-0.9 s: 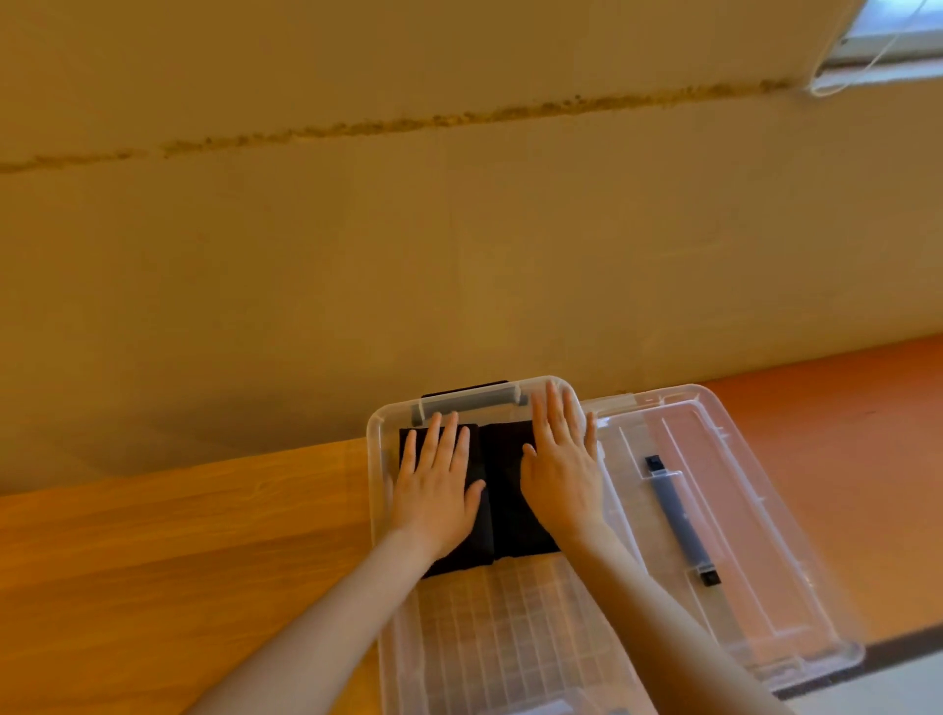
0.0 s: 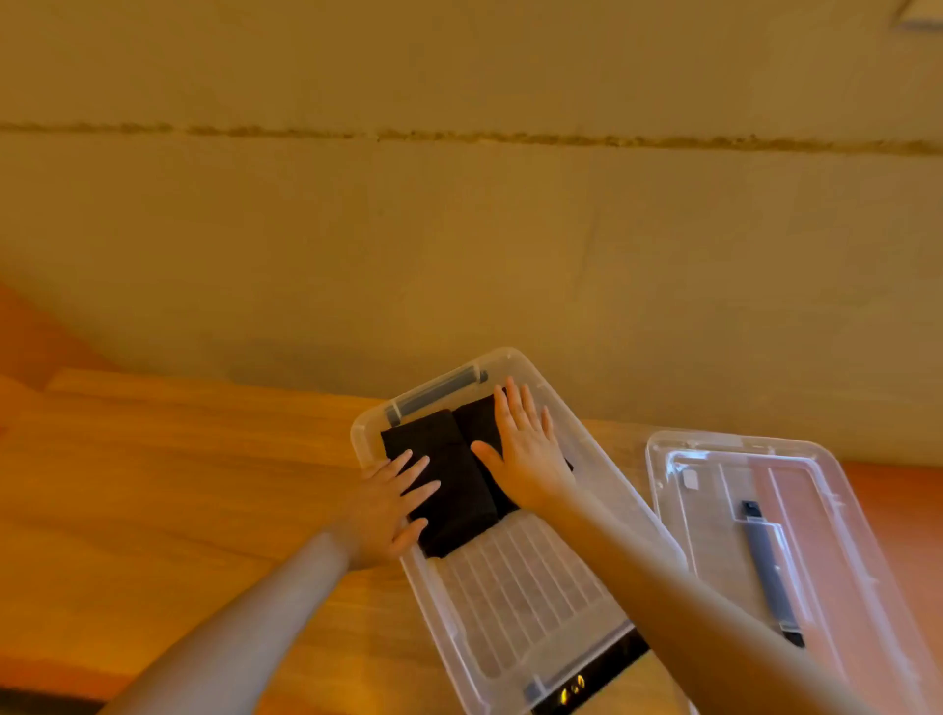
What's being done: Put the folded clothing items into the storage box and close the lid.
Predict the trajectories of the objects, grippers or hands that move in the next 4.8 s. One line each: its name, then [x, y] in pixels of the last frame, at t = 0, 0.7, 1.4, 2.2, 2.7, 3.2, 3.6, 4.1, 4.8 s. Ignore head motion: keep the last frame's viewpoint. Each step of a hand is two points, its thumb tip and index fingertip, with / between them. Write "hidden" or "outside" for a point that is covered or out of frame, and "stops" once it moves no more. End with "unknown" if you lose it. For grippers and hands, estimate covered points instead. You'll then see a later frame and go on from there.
clear plastic storage box: [513, 531] [480, 478] [484, 490] [484, 490] [484, 490] [484, 490] [484, 490] [484, 490] [487, 498]
clear plastic lid with black handle: [781, 575] [781, 575] [785, 539] [640, 357] [489, 423] [469, 448] [474, 454] [489, 472] [490, 475]
left hand: [439, 506]/[441, 484] [508, 534]/[485, 510] [599, 589]/[588, 529] [526, 326]/[504, 341] [400, 451]/[402, 451] [399, 488]/[398, 506] [356, 461]/[356, 486] [356, 456]/[341, 442] [364, 485]/[325, 477]
right hand: [472, 434]/[500, 380] [662, 553]/[706, 525] [767, 564]/[761, 524] [784, 305]/[763, 267] [621, 374]/[639, 329] [602, 418]/[620, 389] [610, 427]/[625, 394] [625, 456]/[649, 423] [612, 437]/[631, 470]

